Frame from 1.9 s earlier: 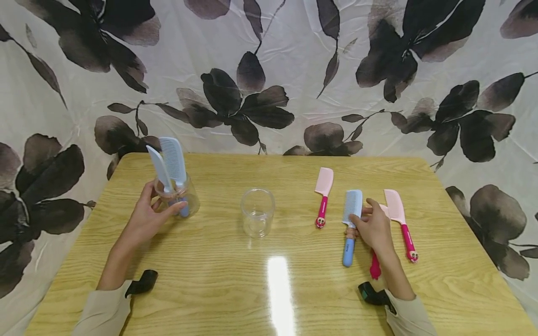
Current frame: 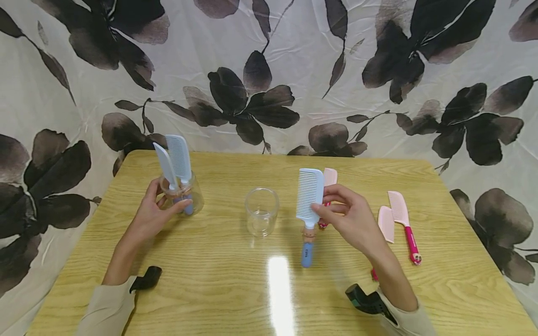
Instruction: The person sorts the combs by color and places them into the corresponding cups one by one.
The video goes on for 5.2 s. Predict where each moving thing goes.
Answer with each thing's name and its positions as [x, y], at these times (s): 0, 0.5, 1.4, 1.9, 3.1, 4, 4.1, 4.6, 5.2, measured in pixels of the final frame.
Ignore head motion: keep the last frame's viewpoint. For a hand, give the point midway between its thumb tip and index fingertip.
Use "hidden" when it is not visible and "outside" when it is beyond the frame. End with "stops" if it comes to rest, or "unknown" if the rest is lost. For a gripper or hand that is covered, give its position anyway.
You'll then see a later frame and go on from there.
light blue comb: [308, 217] [285, 217] [245, 207] [229, 198] [198, 153] [177, 156] [173, 159] [173, 166] [172, 168]
right hand: [306, 202] [282, 201] [244, 190] [227, 180] [199, 139] [171, 138] [167, 141] [168, 148] [169, 157]

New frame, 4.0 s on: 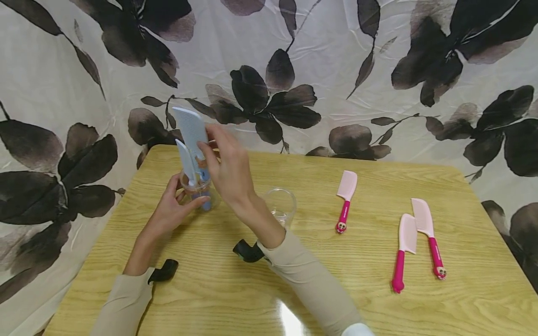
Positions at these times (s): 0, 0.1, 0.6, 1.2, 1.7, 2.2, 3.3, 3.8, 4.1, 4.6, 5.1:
light blue comb: [198, 154] [194, 157] [193, 163] [192, 165] stops
left hand: [192, 183] [192, 183] [192, 183] [192, 183] [193, 184] [193, 184] [193, 184] [192, 184] [188, 188] [186, 200] [204, 208]
right hand: [193, 137] [190, 139] [191, 146] [191, 155] [190, 159] [192, 160] [201, 166] [212, 168] [220, 170] [238, 174] [261, 174]

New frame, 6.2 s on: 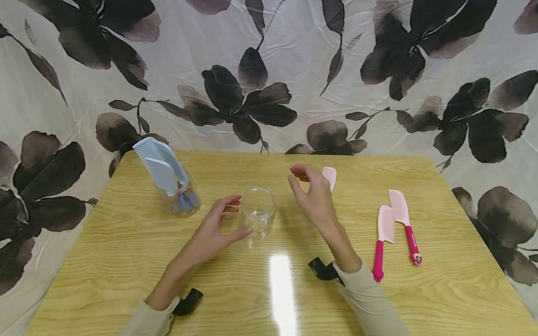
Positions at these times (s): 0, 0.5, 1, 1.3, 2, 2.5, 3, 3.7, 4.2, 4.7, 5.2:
pink comb with magenta handle: [330, 183] [330, 183] [324, 196] [324, 196] [326, 196] [325, 196] [324, 197] [328, 185] [332, 170] [337, 161] [339, 159]
left hand: [239, 212] [249, 210] [253, 207] stops
right hand: [282, 173] [296, 173] [312, 174] [319, 176] [325, 182] [324, 182] [320, 184] [324, 170] [331, 161] [337, 154] [340, 152]

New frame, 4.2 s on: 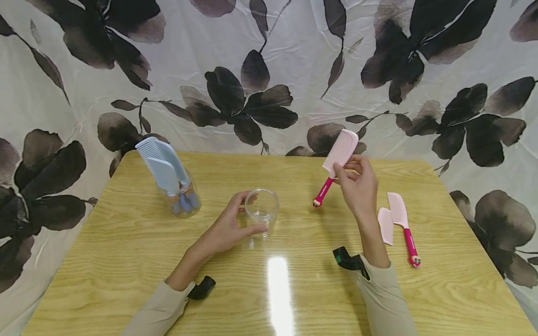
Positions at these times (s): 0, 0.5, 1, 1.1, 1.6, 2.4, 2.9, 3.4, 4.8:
pink comb with magenta handle: [333, 171] [338, 161] [341, 159] [339, 158] [312, 165] [277, 183] [268, 192] [267, 196] [265, 199]
right hand: [331, 163] [338, 156] [341, 153] [339, 154] [312, 161] [274, 178] [265, 185] [264, 184] [296, 181]

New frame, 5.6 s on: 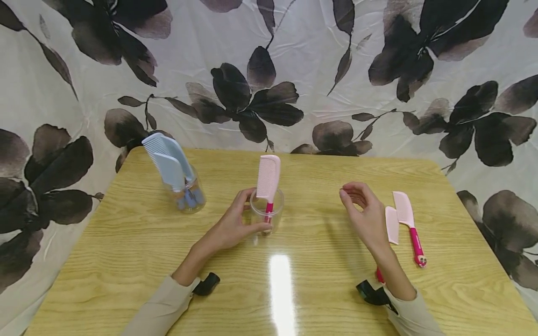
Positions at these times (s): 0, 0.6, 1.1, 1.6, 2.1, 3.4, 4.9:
pink comb with magenta handle: [391, 239] [391, 239] [391, 239] [384, 243] [383, 242] [376, 217] [349, 171]
right hand: [333, 190] [355, 203] [367, 216] [370, 228] [371, 228] [367, 203] [348, 164]

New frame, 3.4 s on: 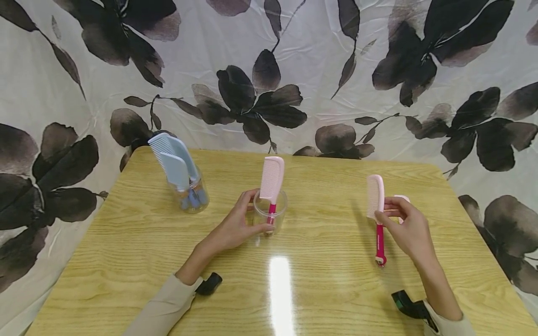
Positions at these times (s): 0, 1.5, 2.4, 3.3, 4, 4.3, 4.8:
pink comb with magenta handle: [378, 220] [353, 173] [325, 160] [286, 176] [269, 191] [267, 195] [270, 197]
right hand: [369, 206] [352, 167] [325, 156] [283, 170] [265, 186] [264, 187] [274, 182]

